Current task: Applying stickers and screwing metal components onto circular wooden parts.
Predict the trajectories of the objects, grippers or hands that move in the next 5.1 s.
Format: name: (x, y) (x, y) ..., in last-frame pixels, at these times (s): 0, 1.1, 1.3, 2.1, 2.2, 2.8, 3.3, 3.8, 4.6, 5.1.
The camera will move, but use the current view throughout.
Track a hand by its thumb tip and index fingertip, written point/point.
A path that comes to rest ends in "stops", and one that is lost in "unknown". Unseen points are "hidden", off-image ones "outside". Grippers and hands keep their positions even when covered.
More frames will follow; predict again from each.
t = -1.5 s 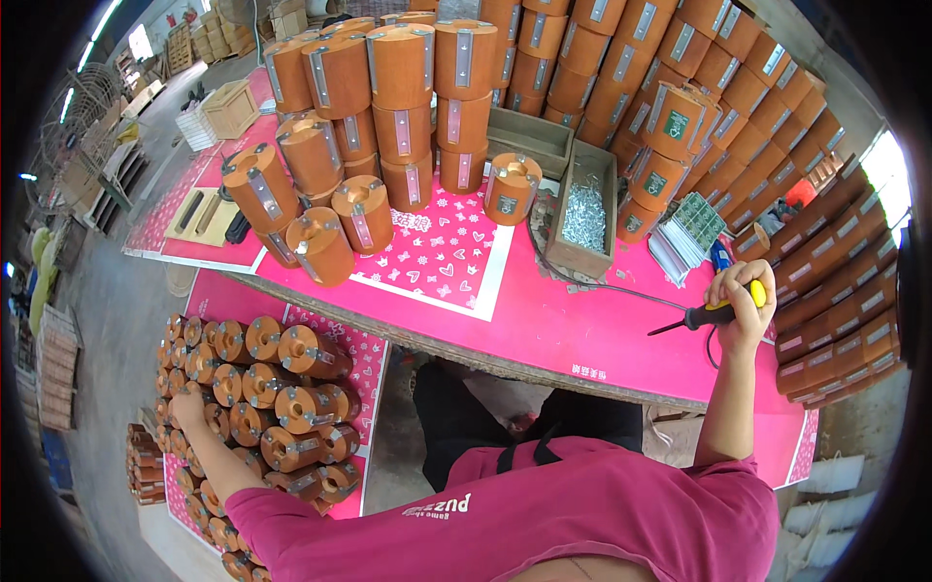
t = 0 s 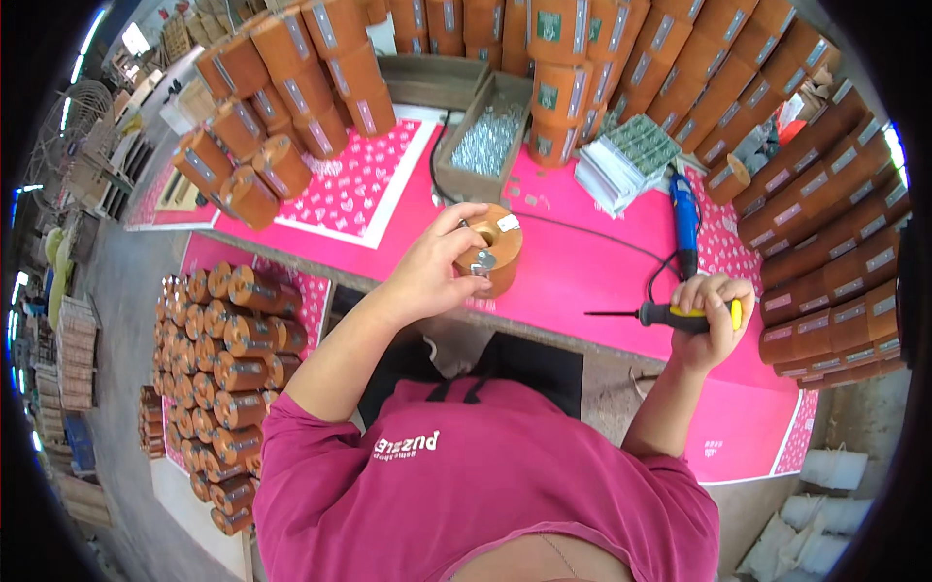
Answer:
black and yellow screwdriver: (667, 314) (618, 291) (575, 274) (515, 241) (490, 208) (504, 237) (505, 222) (618, 285) (644, 318) (638, 321)
wooden cylinder with metal brackets: (488, 250) (495, 270) (494, 270) (496, 271) (491, 276) (496, 272) (500, 277) (497, 270) (497, 280) (496, 283)
left hand: (484, 282)/(480, 247) (503, 303)/(501, 280) (508, 304)/(495, 273) (507, 305)/(495, 277) (509, 307)/(496, 280) (512, 309)/(498, 281) (507, 309)/(500, 270) (506, 307)/(508, 288) (494, 306)/(493, 283) (479, 303)/(492, 284)
right hand: (713, 293)/(723, 296) (682, 269)/(695, 265) (627, 234)/(645, 232) (505, 178)/(522, 179) (451, 178)/(471, 175) (474, 212)/(499, 194) (480, 253)/(486, 228) (682, 256)/(691, 239) (715, 300)/(723, 287) (707, 304)/(715, 285)

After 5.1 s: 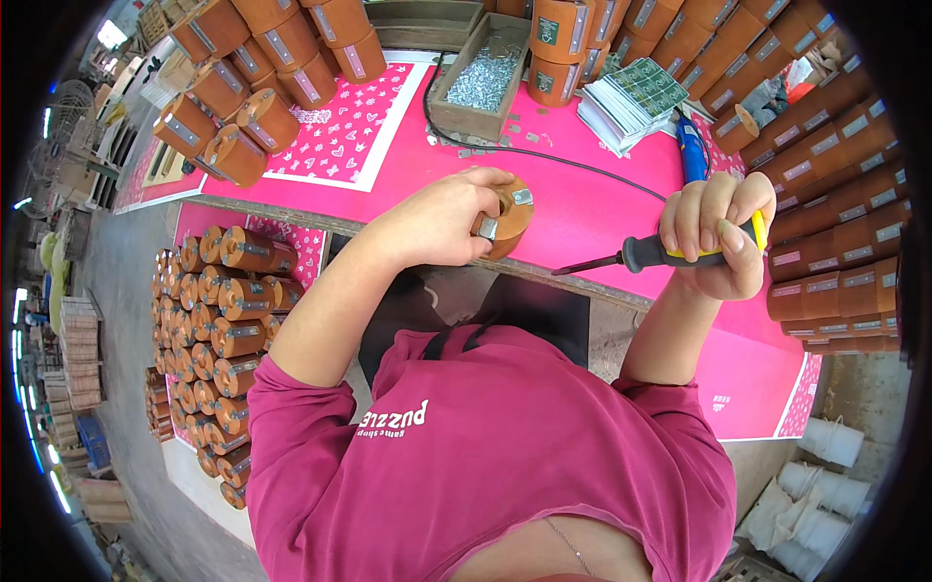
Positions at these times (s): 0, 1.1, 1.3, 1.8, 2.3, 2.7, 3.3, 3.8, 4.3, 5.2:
black and yellow screwdriver: (660, 252) (662, 257) (666, 258) (659, 254) (595, 208) (577, 197) (517, 164) (533, 172) (538, 173) (543, 172)
left hand: (481, 239)/(494, 219) (492, 242)/(500, 206) (470, 224)/(479, 191) (510, 226)/(498, 207) (513, 239)/(504, 216) (512, 239)/(506, 219) (512, 240)/(504, 227) (511, 239)/(507, 222) (513, 244)/(505, 233) (514, 241)/(500, 235)
right hand: (734, 236)/(741, 216) (734, 242)/(741, 226) (736, 246)/(743, 228) (737, 243)/(746, 229) (658, 170)/(681, 167) (627, 144)/(647, 146) (491, 102)/(515, 101) (548, 139)/(578, 116) (549, 146)/(578, 122) (554, 128)/(581, 114)

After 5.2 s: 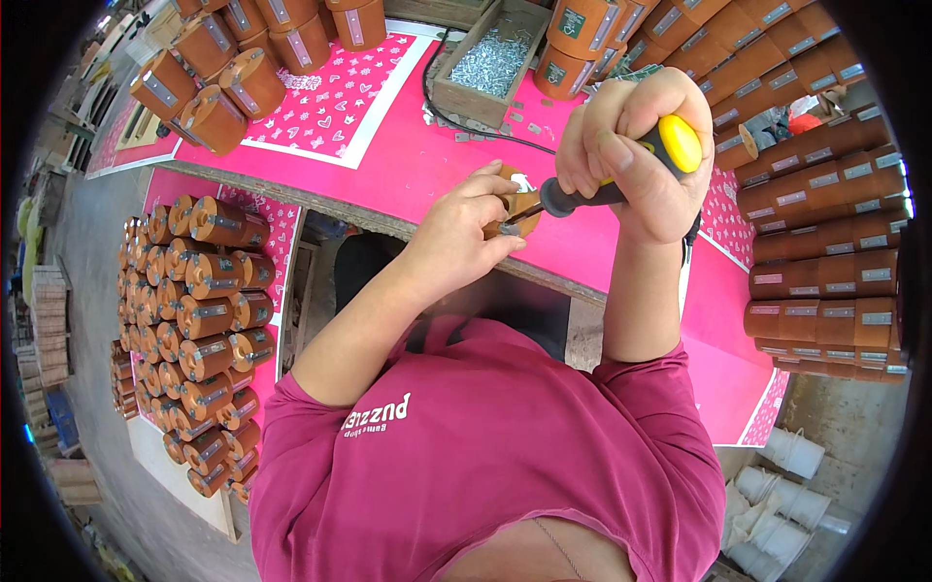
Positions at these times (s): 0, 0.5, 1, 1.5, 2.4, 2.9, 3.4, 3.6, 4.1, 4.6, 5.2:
black and yellow screwdriver: (585, 185) (595, 191) (678, 241) (671, 254) (662, 252) (656, 250) (657, 246) (644, 241) (646, 223) (552, 189) (511, 166)
wooden cylinder with metal brackets: (508, 204) (507, 206) (493, 187) (494, 183) (495, 180) (496, 182) (498, 179) (482, 179) (201, 180) (115, 345) hidden
left hand: (513, 239)/(498, 230) (517, 245)/(508, 220) (491, 228)/(494, 194) (509, 214)/(511, 178) (512, 211)/(494, 189) (504, 212)/(495, 191) (512, 214)/(498, 191) (493, 213)/(479, 188) (224, 193)/(200, 193) (121, 332)/(108, 340) (145, 332)/(136, 338)
right hand: (604, 139)/(638, 132) (613, 146)/(649, 141) (763, 220)/(772, 214) (750, 229)/(762, 227) (738, 228)/(752, 223) (732, 221)/(743, 221) (730, 216)/(741, 215) (722, 205)/(735, 204) (719, 178)/(722, 185) (604, 119)/(623, 125) (537, 98)/(561, 103)

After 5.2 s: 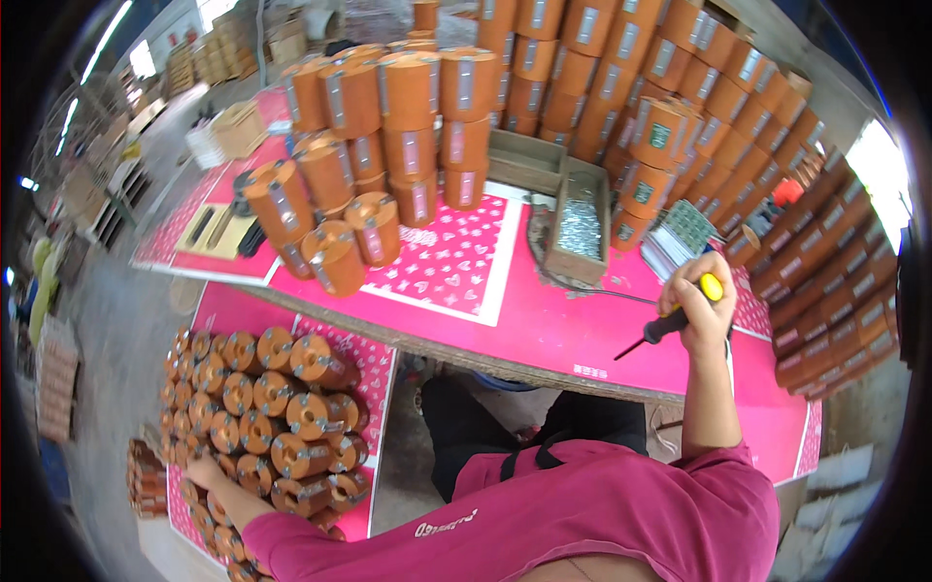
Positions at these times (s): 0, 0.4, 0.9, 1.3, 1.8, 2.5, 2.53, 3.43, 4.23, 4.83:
black and yellow screwdriver: (670, 323) (690, 317) (654, 357) stops
wooden cylinder with metal brackets: (658, 134) (658, 134) (658, 134) (653, 131) (688, 210) (625, 342) (625, 343) (623, 346) (621, 331) (621, 329)
left hand: (201, 448)/(187, 452) (195, 411)/(179, 411) (602, 141)/(598, 92) (665, 135)/(644, 105) (688, 245)/(692, 210) (633, 370)/(631, 347) (633, 370)/(631, 347) (633, 371)/(634, 350) (631, 357)/(626, 338) (635, 351)/(626, 340)
right hand: (682, 279)/(695, 282) (699, 277)/(711, 279) (673, 320)/(674, 321) (662, 320)/(665, 318) (668, 323)/(671, 324) stops

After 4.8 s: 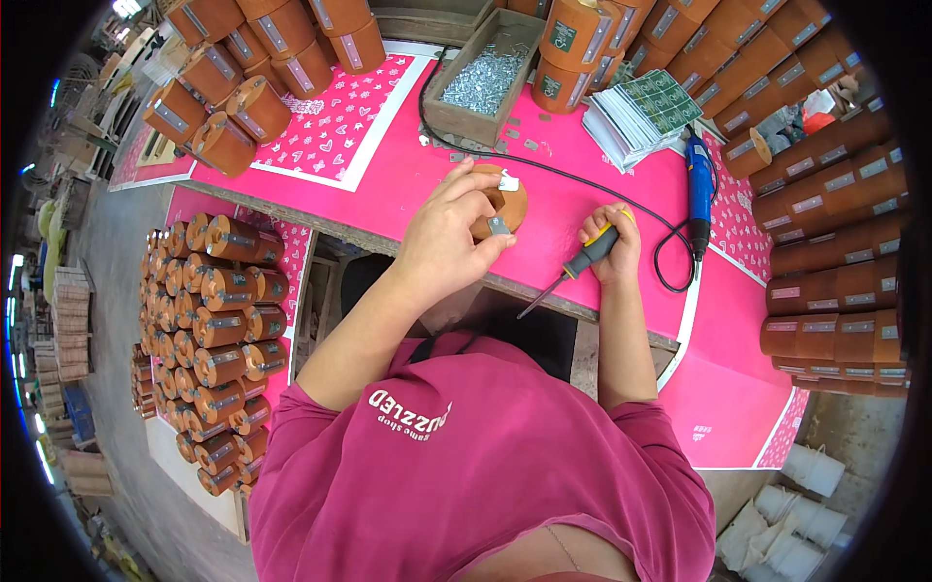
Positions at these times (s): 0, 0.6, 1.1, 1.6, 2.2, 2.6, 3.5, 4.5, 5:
black and yellow screwdriver: (582, 260) (584, 261) (583, 261) (582, 263) (584, 259) (601, 258) (622, 271) (600, 266) (605, 268)
wooden cylinder with metal brackets: (494, 204) (496, 207) (476, 192) (471, 193) (476, 190) (367, 186) (134, 271) (151, 278) (150, 283)
left hand: (505, 236)/(490, 219) (504, 246)/(493, 226) (473, 227)/(472, 198) (500, 260)/(487, 202) (486, 228)/(468, 189) (394, 220)/(363, 183) (146, 267)/(126, 270) (156, 280)/(150, 278) (152, 285)/(146, 290)
right hand: (610, 209)/(613, 210) (610, 209)/(613, 212) (610, 209)/(612, 210) (610, 209)/(612, 211) (612, 207)/(615, 207) (627, 206)/(631, 216) (644, 215)/(641, 223) (624, 211)/(624, 217) (624, 212)/(625, 216)

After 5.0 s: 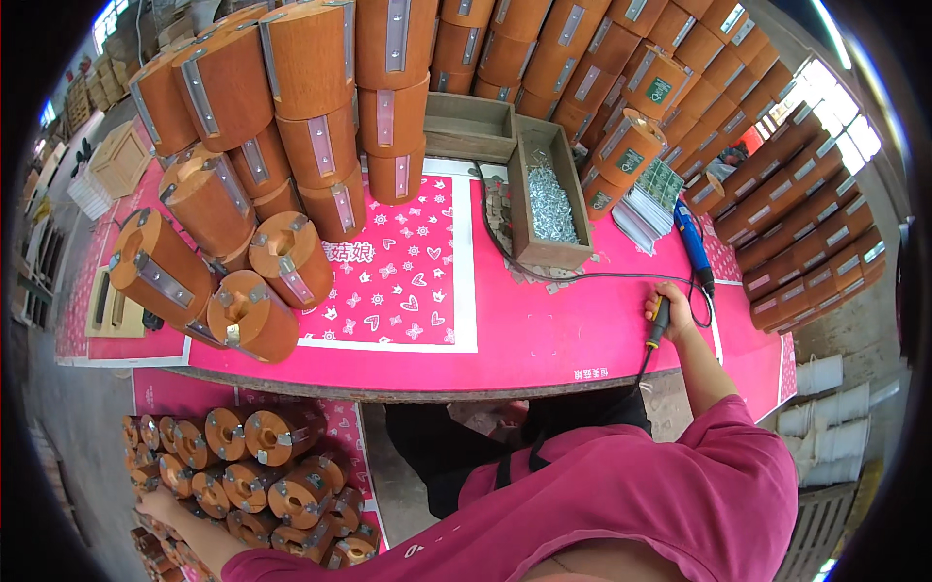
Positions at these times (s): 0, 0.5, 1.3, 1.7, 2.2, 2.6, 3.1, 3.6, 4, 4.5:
black and yellow screwdriver: (657, 332) (651, 331) (638, 328) (634, 330) (640, 323) (641, 327) (641, 325) (641, 326) (642, 324) (697, 307)
wooden cylinder with metal brackets: (655, 84) (655, 84) (659, 86) (681, 95) (604, 327) (617, 332) stops
left hand: (153, 484)/(146, 491) (112, 453)/(104, 461) (669, 87)/(647, 50) (682, 109)/(669, 74) (623, 353)/(615, 329) (633, 360)/(625, 341) (631, 360)/(627, 343) (630, 360)/(621, 343) (633, 360)/(625, 341) (629, 360)/(630, 342)
right hand: (658, 285)/(658, 287) (655, 284)/(657, 287) (640, 284)/(642, 282) (636, 284)/(638, 285) (650, 277)/(650, 279) (653, 277)/(654, 279) (652, 276)/(651, 276) (654, 278)/(651, 278) (654, 277)/(652, 278) (728, 262)/(722, 267)

